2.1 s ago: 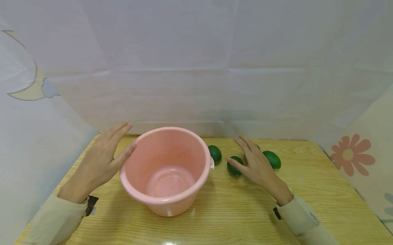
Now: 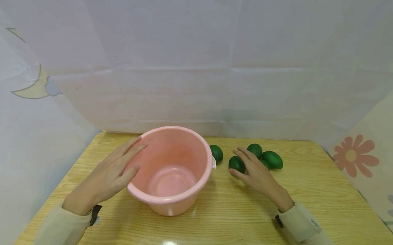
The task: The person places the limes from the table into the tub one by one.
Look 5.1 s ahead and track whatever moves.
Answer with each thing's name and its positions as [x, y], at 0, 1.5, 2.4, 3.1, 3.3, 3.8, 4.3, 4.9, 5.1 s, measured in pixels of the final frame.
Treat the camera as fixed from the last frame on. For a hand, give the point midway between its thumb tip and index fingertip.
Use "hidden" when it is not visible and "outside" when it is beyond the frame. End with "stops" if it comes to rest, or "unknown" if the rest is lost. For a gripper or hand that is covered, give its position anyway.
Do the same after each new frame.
green lime: [237, 165] [236, 165] [233, 164] [233, 159] [235, 156] [233, 151] [222, 145] [214, 144] [211, 145]
right hand: [236, 161] [236, 167] [234, 167] [235, 162] [237, 159] [235, 154] [224, 149] [216, 149] [213, 149]

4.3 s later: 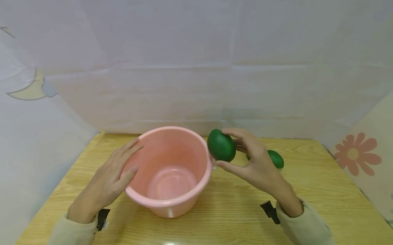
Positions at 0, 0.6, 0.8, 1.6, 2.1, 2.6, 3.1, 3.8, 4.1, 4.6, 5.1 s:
green lime: [222, 146] [214, 144] [212, 145] [195, 149] [190, 149] [187, 152] [185, 157] [184, 161] [184, 161] [158, 183] [158, 183]
right hand: [224, 150] [216, 149] [213, 150] [196, 153] [191, 154] [188, 157] [185, 161] [185, 165] [185, 165] [185, 163] [183, 160]

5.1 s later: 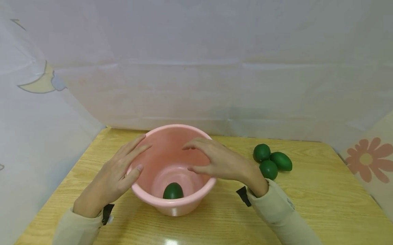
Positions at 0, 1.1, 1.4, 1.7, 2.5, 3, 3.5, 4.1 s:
right hand: [189, 160] [208, 149] [213, 147] [217, 146] [224, 147] [223, 148] [223, 150] [223, 152]

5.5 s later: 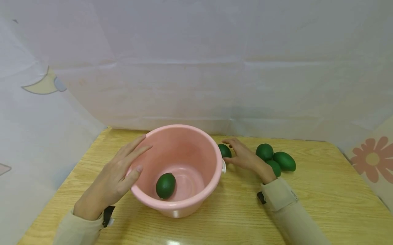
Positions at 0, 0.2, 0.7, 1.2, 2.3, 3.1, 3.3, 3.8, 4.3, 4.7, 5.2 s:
green lime: [225, 152] [225, 152] [226, 155] [227, 156] [230, 155] [233, 152] [234, 151] [236, 145] [232, 140] [227, 138] [215, 138]
right hand: [227, 150] [226, 152] [224, 156] [227, 156] [230, 155] [234, 152] [235, 151] [237, 147] [234, 142] [229, 139] [217, 140]

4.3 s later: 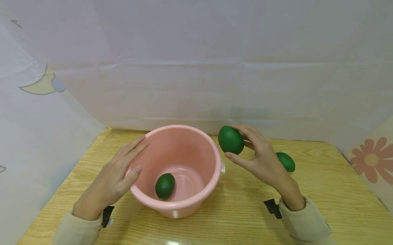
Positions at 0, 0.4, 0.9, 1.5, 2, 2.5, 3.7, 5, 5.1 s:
green lime: [231, 140] [226, 138] [214, 138] [203, 142] [195, 147] [192, 150] [187, 158] [183, 190] [183, 190]
right hand: [233, 142] [229, 139] [216, 141] [204, 145] [196, 150] [192, 154] [187, 162] [187, 152] [188, 151]

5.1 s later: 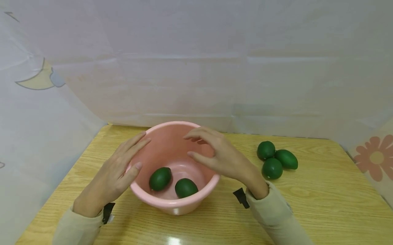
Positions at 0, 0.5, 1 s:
right hand: [189, 148] [196, 149] [206, 149]

